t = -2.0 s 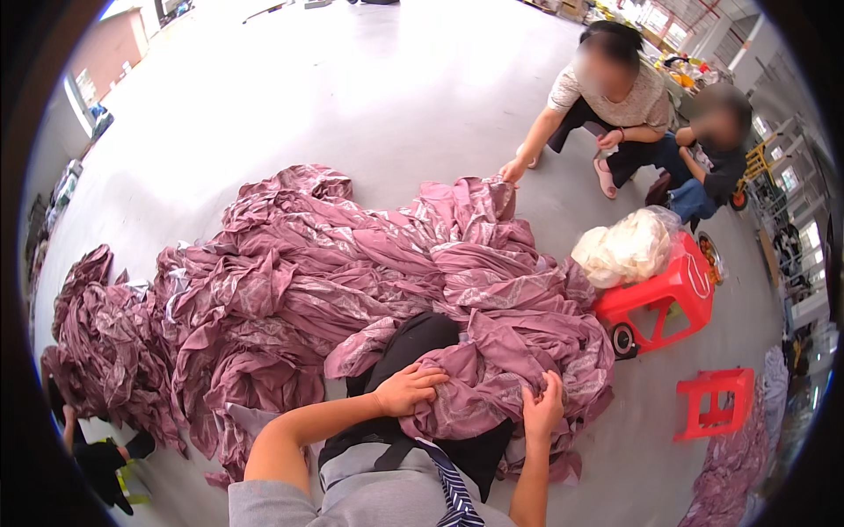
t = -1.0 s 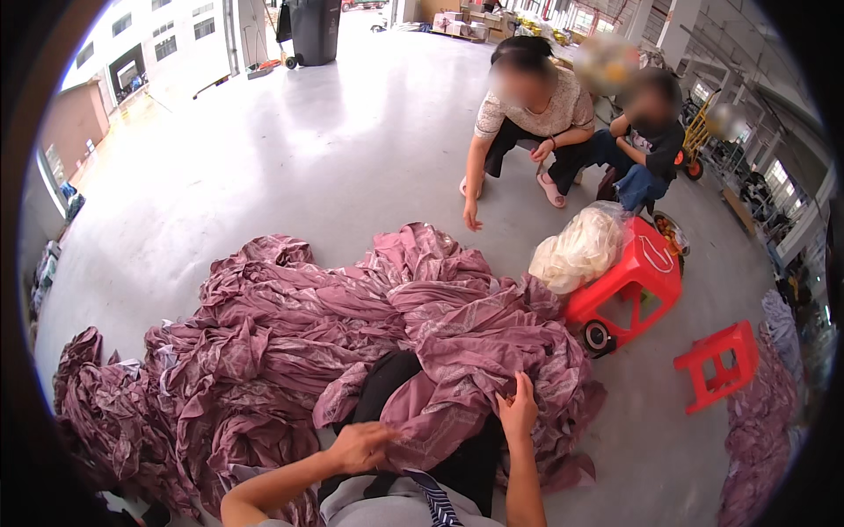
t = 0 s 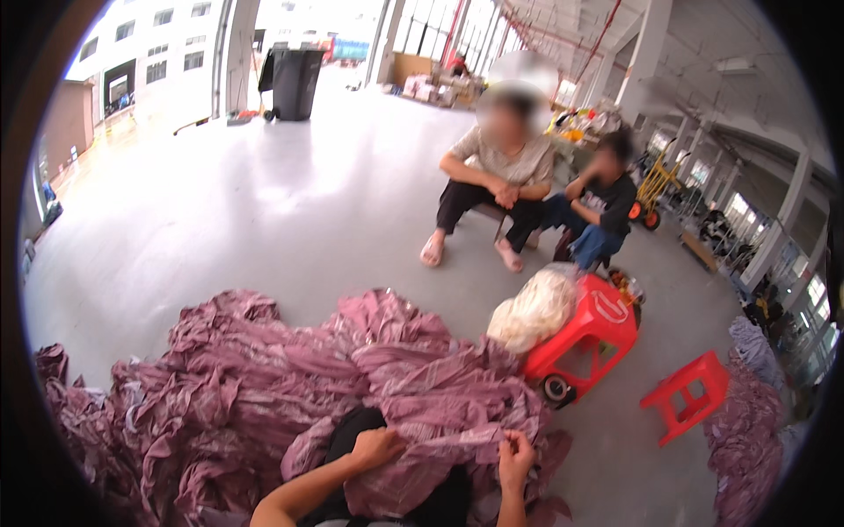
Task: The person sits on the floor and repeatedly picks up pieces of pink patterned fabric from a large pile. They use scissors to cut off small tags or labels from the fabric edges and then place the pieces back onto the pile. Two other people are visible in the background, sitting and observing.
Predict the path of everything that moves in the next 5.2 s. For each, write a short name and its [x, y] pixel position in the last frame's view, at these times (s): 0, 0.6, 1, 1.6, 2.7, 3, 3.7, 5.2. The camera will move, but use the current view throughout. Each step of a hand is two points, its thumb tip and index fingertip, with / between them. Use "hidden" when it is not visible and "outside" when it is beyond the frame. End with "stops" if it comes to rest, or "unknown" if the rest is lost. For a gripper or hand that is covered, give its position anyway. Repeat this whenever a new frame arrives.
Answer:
pink patterned fabric piece: [422, 461] [425, 465] [419, 460] [383, 462] [375, 457] [363, 454] [371, 452] [375, 457]
small black thread scissors: [508, 441] [528, 439] [571, 449] [507, 449] [519, 442] [490, 425] [456, 409] [516, 384]
left hand: [405, 449]/[392, 440] [402, 452]/[397, 433] [355, 423]/[353, 424] [295, 452]/[286, 450] [302, 438]/[297, 435] [270, 438]/[268, 435] [410, 468]/[415, 458] [414, 507]/[412, 502]
right hand: [502, 442]/[504, 435] [516, 435]/[519, 429] [553, 435]/[558, 432] [495, 447]/[498, 441] [506, 436]/[508, 427] [489, 423]/[489, 410] [450, 410]/[461, 407] [502, 374]/[501, 379]

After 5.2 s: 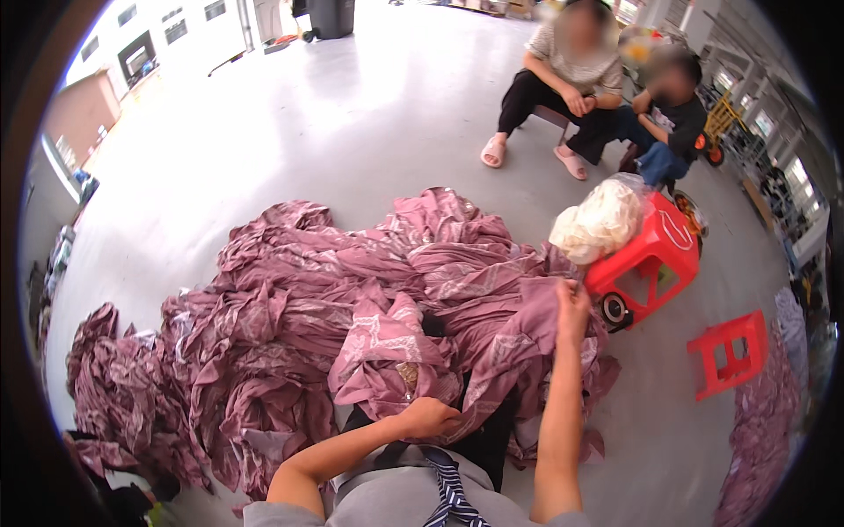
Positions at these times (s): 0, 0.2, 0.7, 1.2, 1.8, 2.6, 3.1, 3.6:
pink patterned fabric piece: [422, 369] [428, 370] [425, 374] [408, 373] [420, 372] [405, 379] [415, 377] [413, 374]
small black thread scissors: [575, 295] [630, 319] [538, 314] [438, 359] [450, 438] [444, 379] [491, 352] [436, 382]
left hand: [457, 426]/[456, 419] [462, 427]/[459, 420] [457, 459]/[459, 452] [416, 351]/[446, 357] [400, 381]/[402, 368] [407, 362]/[409, 353] [407, 355]/[405, 351] [410, 353]/[407, 351]
right hand: [561, 282]/[560, 287] [622, 311]/[618, 315] [541, 315]/[541, 311] [451, 353]/[445, 346] [446, 432]/[450, 430] [427, 373]/[436, 360] [466, 351]/[462, 355] [435, 389]/[449, 380]

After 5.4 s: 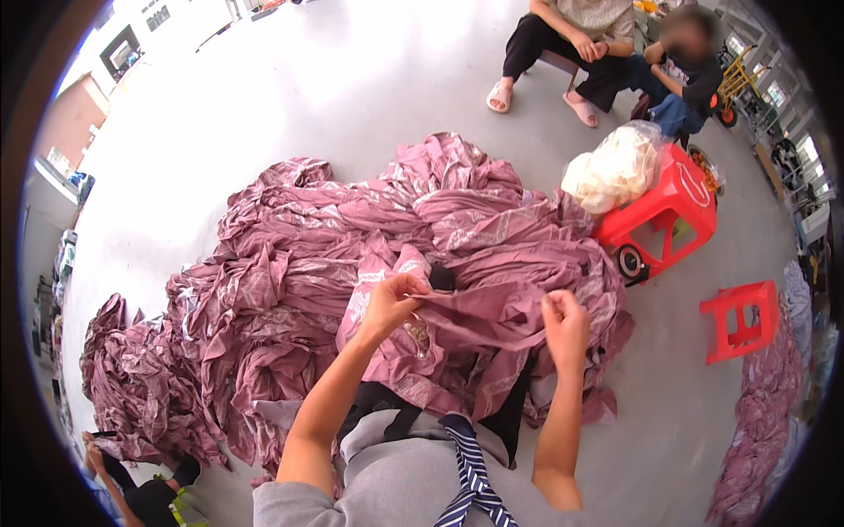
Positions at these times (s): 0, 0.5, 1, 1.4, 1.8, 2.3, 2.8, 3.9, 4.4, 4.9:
pink patterned fabric piece: [442, 329] [452, 325] [437, 333] [391, 330] [395, 325] [409, 321] [414, 325] [416, 328] [431, 331] [439, 332]
small black thread scissors: [554, 311] [535, 303] [511, 355] [514, 326] [506, 312] [495, 308] [498, 309] [506, 339] [540, 307] [524, 317]
left hand: [423, 297]/[425, 294] [456, 278]/[452, 265] [460, 285]/[447, 277] [464, 314]/[480, 294] [447, 300]/[453, 282] [450, 294]/[452, 287] [463, 299]/[468, 293] [467, 303]/[469, 297] [455, 318]/[472, 320] [475, 308]/[484, 317]
right hand: [538, 300]/[544, 292] [535, 292]/[539, 283] [517, 349]/[515, 334] [489, 324]/[495, 312] [494, 305]/[498, 311] [488, 315]/[505, 300] [491, 317]/[508, 307] [489, 330]/[510, 310] [519, 302]/[518, 309] [518, 324]/[533, 311]

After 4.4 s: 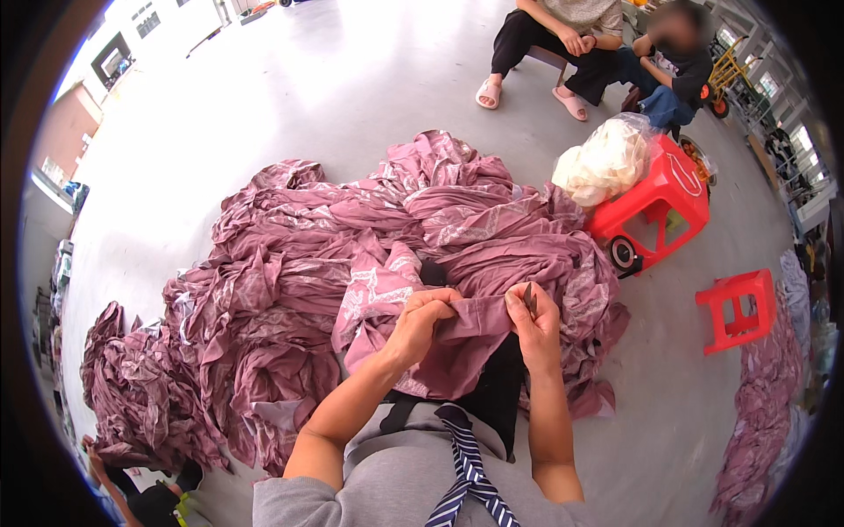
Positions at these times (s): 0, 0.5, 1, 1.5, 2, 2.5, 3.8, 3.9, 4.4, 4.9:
pink patterned fabric piece: [422, 327] [430, 327] [434, 331] [432, 330] [454, 332] [429, 311] [400, 317] [400, 316] [392, 312] [405, 327]
small black thread scissors: [530, 300] [514, 310] [500, 318] [498, 318] [684, 279] [504, 314] [413, 319] [406, 325] [446, 350] [463, 375]
left hand: [446, 313]/[463, 315] [465, 302]/[475, 312] [471, 306]/[480, 315] [472, 305]/[480, 318] [392, 266]/[406, 271] [353, 324]/[350, 300] [368, 340]/[372, 339] [370, 335]/[374, 339] [340, 323]/[360, 316] [400, 346]/[409, 346]
right hand: [509, 295]/[508, 303] [508, 317]/[523, 304] [500, 328]/[513, 311] [498, 327]/[516, 309] [660, 288]/[657, 285] [503, 316]/[505, 297] [413, 326]/[422, 308] [403, 334]/[411, 316] [427, 357]/[435, 346] [470, 373]/[463, 366]

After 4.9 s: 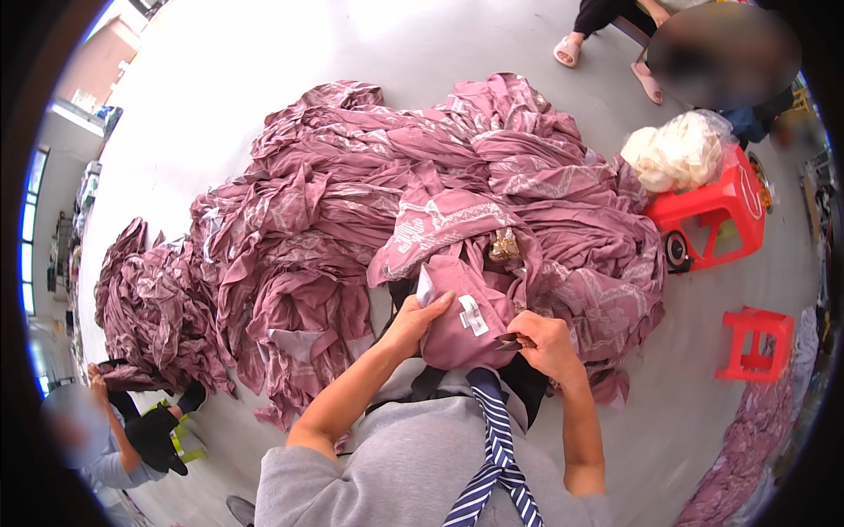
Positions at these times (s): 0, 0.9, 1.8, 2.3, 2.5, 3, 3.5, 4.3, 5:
small black thread scissors: [510, 341] [490, 311] [493, 325] [492, 321] [492, 321] [507, 315] [487, 323] [473, 296] [576, 279]
left hand: [449, 297]/[457, 297] [466, 322]/[461, 328] [449, 302]/[454, 291] [438, 300]/[452, 300] [436, 302]/[451, 300] [438, 302]/[452, 298] [445, 305]/[454, 298] [458, 310]/[461, 305] [442, 302]/[448, 296]
right hand: [517, 340]/[513, 332] [489, 318]/[505, 310] [493, 334]/[508, 317] [490, 331]/[507, 317] [490, 329]/[507, 318] [499, 328]/[515, 313] [490, 333]/[504, 320] [472, 293]/[482, 285] [546, 273]/[548, 263]

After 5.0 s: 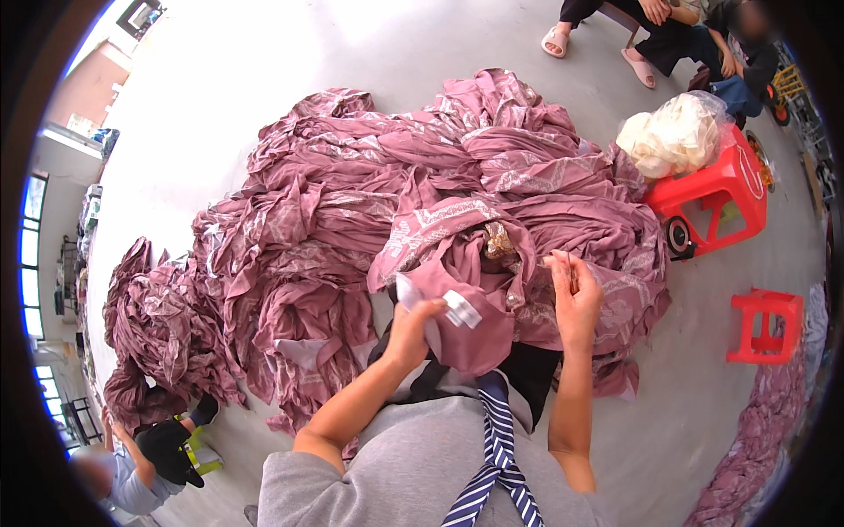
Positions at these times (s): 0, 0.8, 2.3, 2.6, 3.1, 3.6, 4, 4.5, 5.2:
pink patterned fabric piece: [459, 277] [528, 282] [521, 283] [524, 284] [519, 288] [548, 296] [529, 285] stops
small black thread scissors: [572, 274] [692, 328] [583, 330] [627, 339] [609, 348] [628, 327] [610, 330] [616, 339] [630, 337]
left hand: [438, 304]/[444, 297] [470, 292]/[489, 259] [561, 329]/[560, 322] [554, 322]/[555, 317] [503, 268]/[502, 259] [604, 347]/[624, 309] [578, 274]/[581, 274] [586, 271]/[590, 281] [586, 275]/[589, 287]
right hand: [541, 269]/[544, 259] [653, 312]/[650, 330] [575, 338]/[596, 328] [611, 338]/[626, 327] [592, 340]/[606, 331] [623, 322]/[630, 317] [595, 324]/[600, 316] [607, 330]/[618, 328] [620, 327]/[624, 324]

